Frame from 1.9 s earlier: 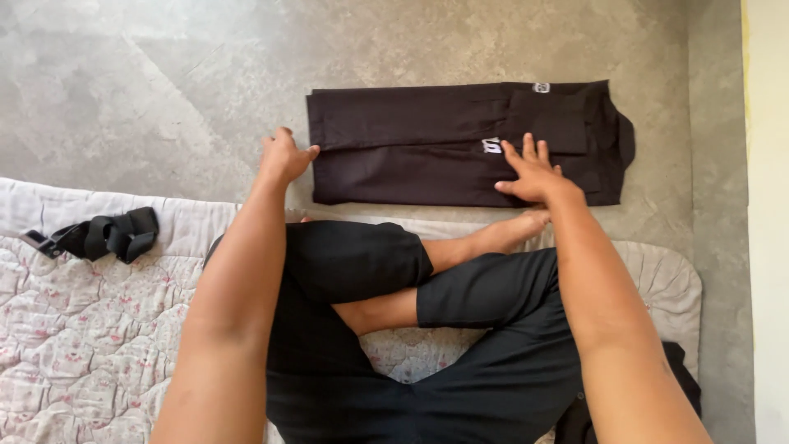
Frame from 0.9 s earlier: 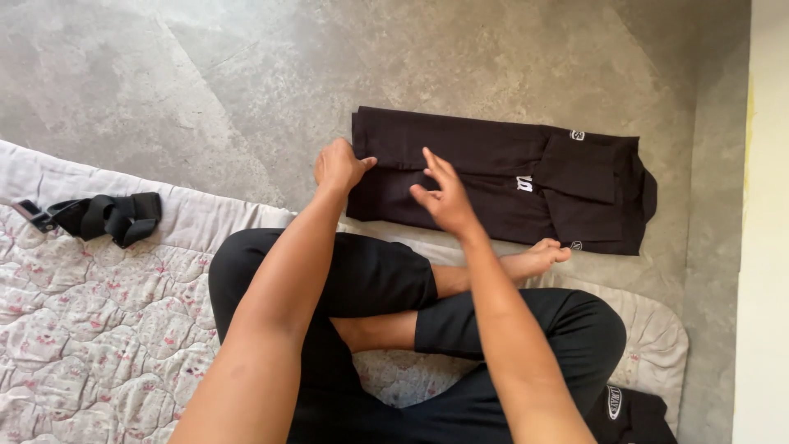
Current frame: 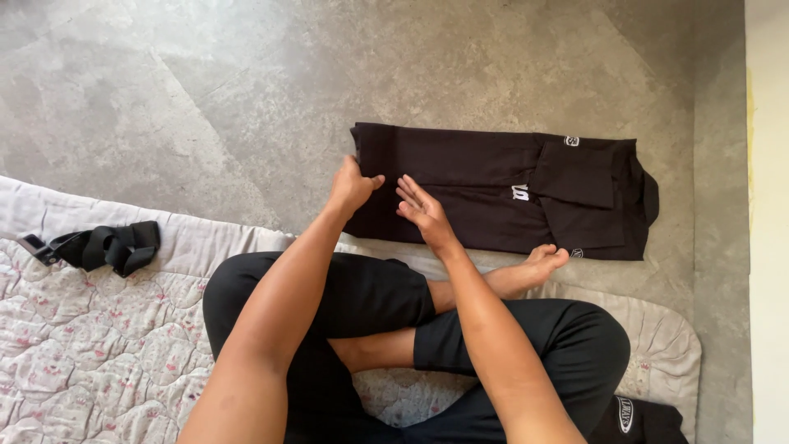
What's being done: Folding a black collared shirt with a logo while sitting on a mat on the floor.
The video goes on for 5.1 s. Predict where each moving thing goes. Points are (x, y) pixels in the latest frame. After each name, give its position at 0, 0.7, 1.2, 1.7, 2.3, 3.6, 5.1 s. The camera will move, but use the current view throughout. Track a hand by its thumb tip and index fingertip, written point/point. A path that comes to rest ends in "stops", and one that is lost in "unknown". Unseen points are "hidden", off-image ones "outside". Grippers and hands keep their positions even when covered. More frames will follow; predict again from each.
black collared shirt with logos: (501, 192) (498, 192) (497, 195) (500, 197) (498, 194) (517, 194) (518, 193)
left hand: (383, 178)/(360, 166) (382, 180)/(365, 168) (376, 189)/(361, 167) (380, 199)/(370, 176) (377, 175)/(365, 169) (384, 198)/(390, 194) (391, 191)/(385, 190)
right hand: (398, 204)/(405, 175) (402, 206)/(406, 180) (395, 212)/(399, 184) (399, 210)/(401, 187) (390, 216)/(395, 181) (422, 188)/(431, 181) (431, 197)/(436, 203)

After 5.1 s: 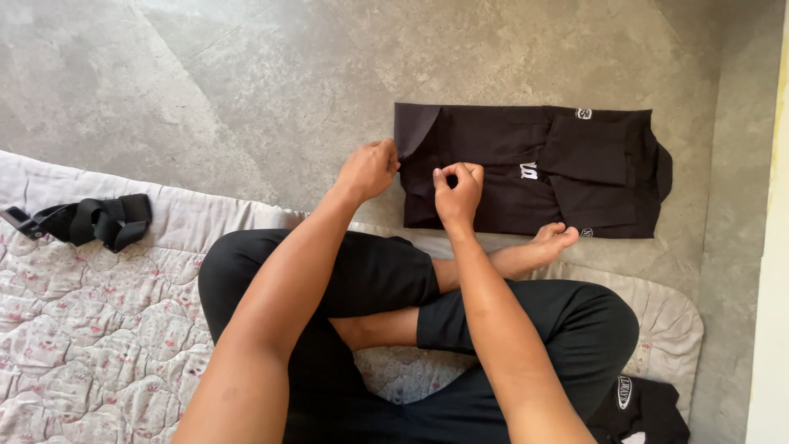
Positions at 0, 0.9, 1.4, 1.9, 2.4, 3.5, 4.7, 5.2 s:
left hand: (395, 165)/(389, 164) (401, 169)/(397, 166) (403, 176)/(397, 158) (402, 172)/(399, 155) (401, 166)/(402, 153) (412, 165)/(401, 153) (426, 159)/(424, 155) (414, 160)/(394, 150)
right hand: (438, 172)/(443, 179) (414, 184)/(424, 167) (432, 169)/(443, 173) (427, 179)/(448, 154) (426, 177)/(426, 159) (433, 178)/(440, 158) (431, 166)/(424, 165) (451, 166)/(449, 167)

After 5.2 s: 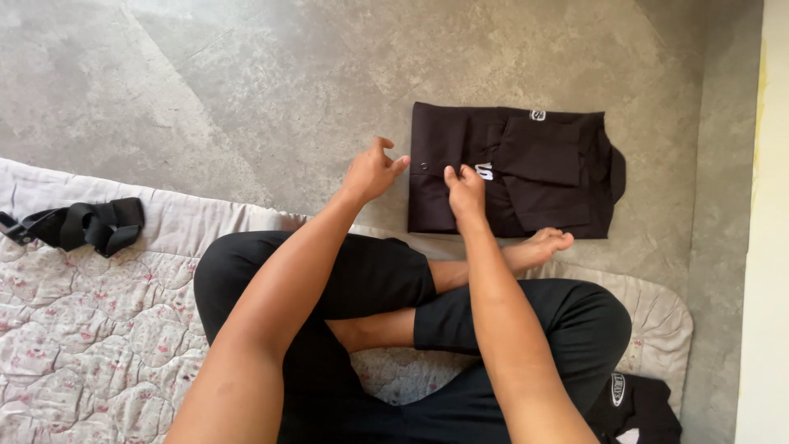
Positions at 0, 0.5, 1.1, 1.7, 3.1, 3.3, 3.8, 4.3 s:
black collared shirt with logos: (512, 170) (503, 168) (449, 166) (435, 160) (437, 168) (437, 166) (453, 165) (430, 150)
left hand: (409, 160)/(390, 150) (411, 161)/(386, 150) (374, 150)/(356, 142) (367, 135)/(362, 139) (423, 182)/(411, 135) (423, 180)/(410, 133) (423, 224)/(420, 160) (395, 219)/(383, 138)
right hand: (446, 166)/(444, 168) (483, 163)/(484, 157) (443, 164)/(447, 155) (466, 170)/(478, 160) (435, 185)/(455, 155) (426, 187)/(457, 153) (445, 191)/(473, 150) (563, 171)/(562, 162)

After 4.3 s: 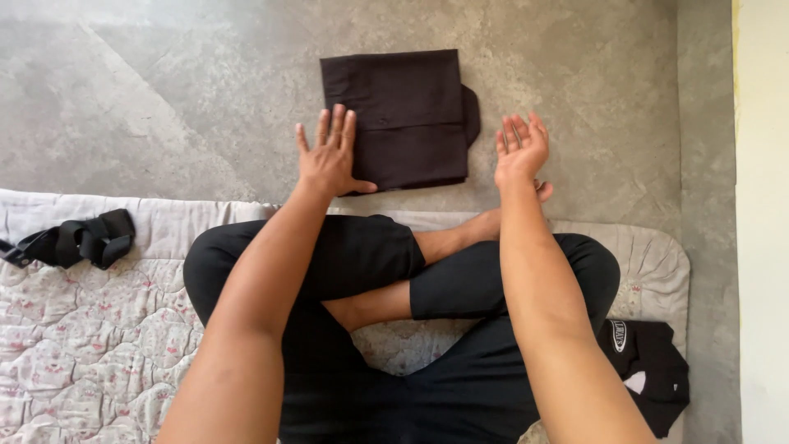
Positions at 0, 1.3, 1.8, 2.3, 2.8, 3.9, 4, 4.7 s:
black collared shirt with logos: (397, 121) (373, 106) (378, 119) (394, 130) (410, 152) (401, 130) (402, 129) (403, 120)
left hand: (373, 194)/(350, 114) (390, 161)/(397, 139) (358, 126)/(368, 127) (339, 118)/(338, 121) (342, 100)/(350, 111) (342, 97)/(333, 86) (341, 97)/(334, 87) (339, 89)/(340, 74)
right hand: (535, 125)/(534, 117) (436, 143)/(437, 146) (463, 157)/(476, 113) (445, 132)/(454, 112) (480, 93)/(474, 103) (464, 97)/(468, 80) (465, 98)/(471, 79) (466, 92)/(474, 66)

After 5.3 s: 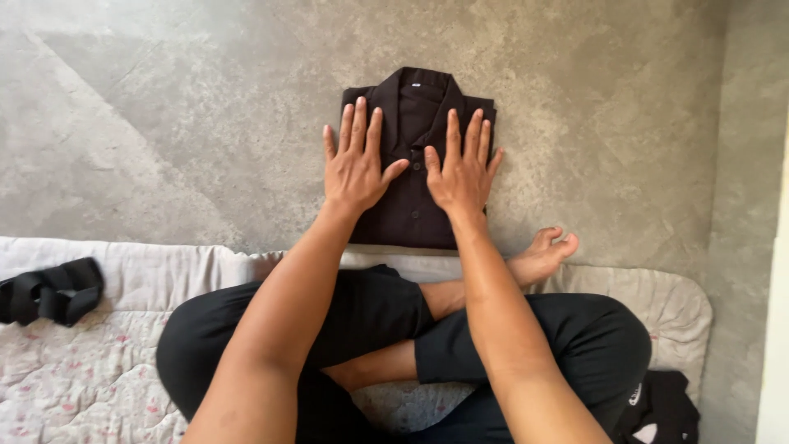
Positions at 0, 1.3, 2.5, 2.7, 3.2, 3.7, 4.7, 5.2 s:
black collared shirt with logos: (417, 164) (417, 192) (660, 249) (764, 360) outside outside outside outside
left hand: (408, 161)/(378, 111) (362, 191)/(355, 179) (608, 240)/(602, 202) (762, 364)/(768, 303) outside/(683, 404) (651, 407)/(668, 373) outside/(673, 432) outside/(663, 421)
right hand: (428, 148)/(454, 111) (471, 197)/(480, 179) (717, 281)/(757, 236) (775, 404)/outside outside outside outside outside

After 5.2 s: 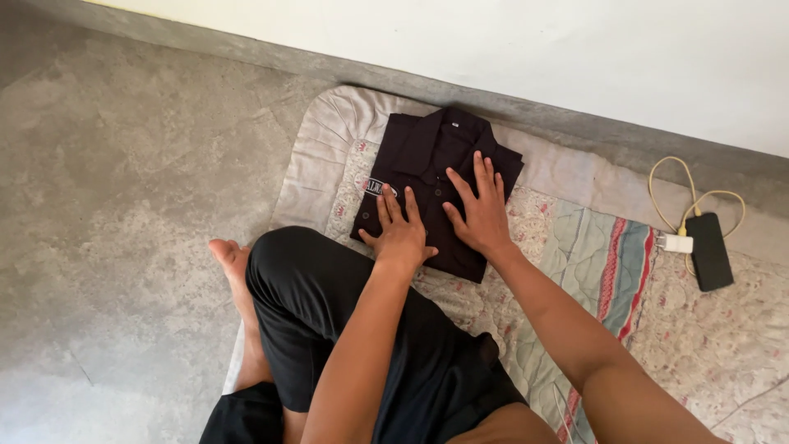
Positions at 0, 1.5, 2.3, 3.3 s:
left hand: (433, 253)/(407, 192) (453, 242)/(447, 188) (452, 239)/(449, 183) (438, 247)/(407, 185)
right hand: (444, 202)/(448, 167) (446, 195)/(447, 167) (448, 206)/(466, 170) (475, 185)/(503, 155)

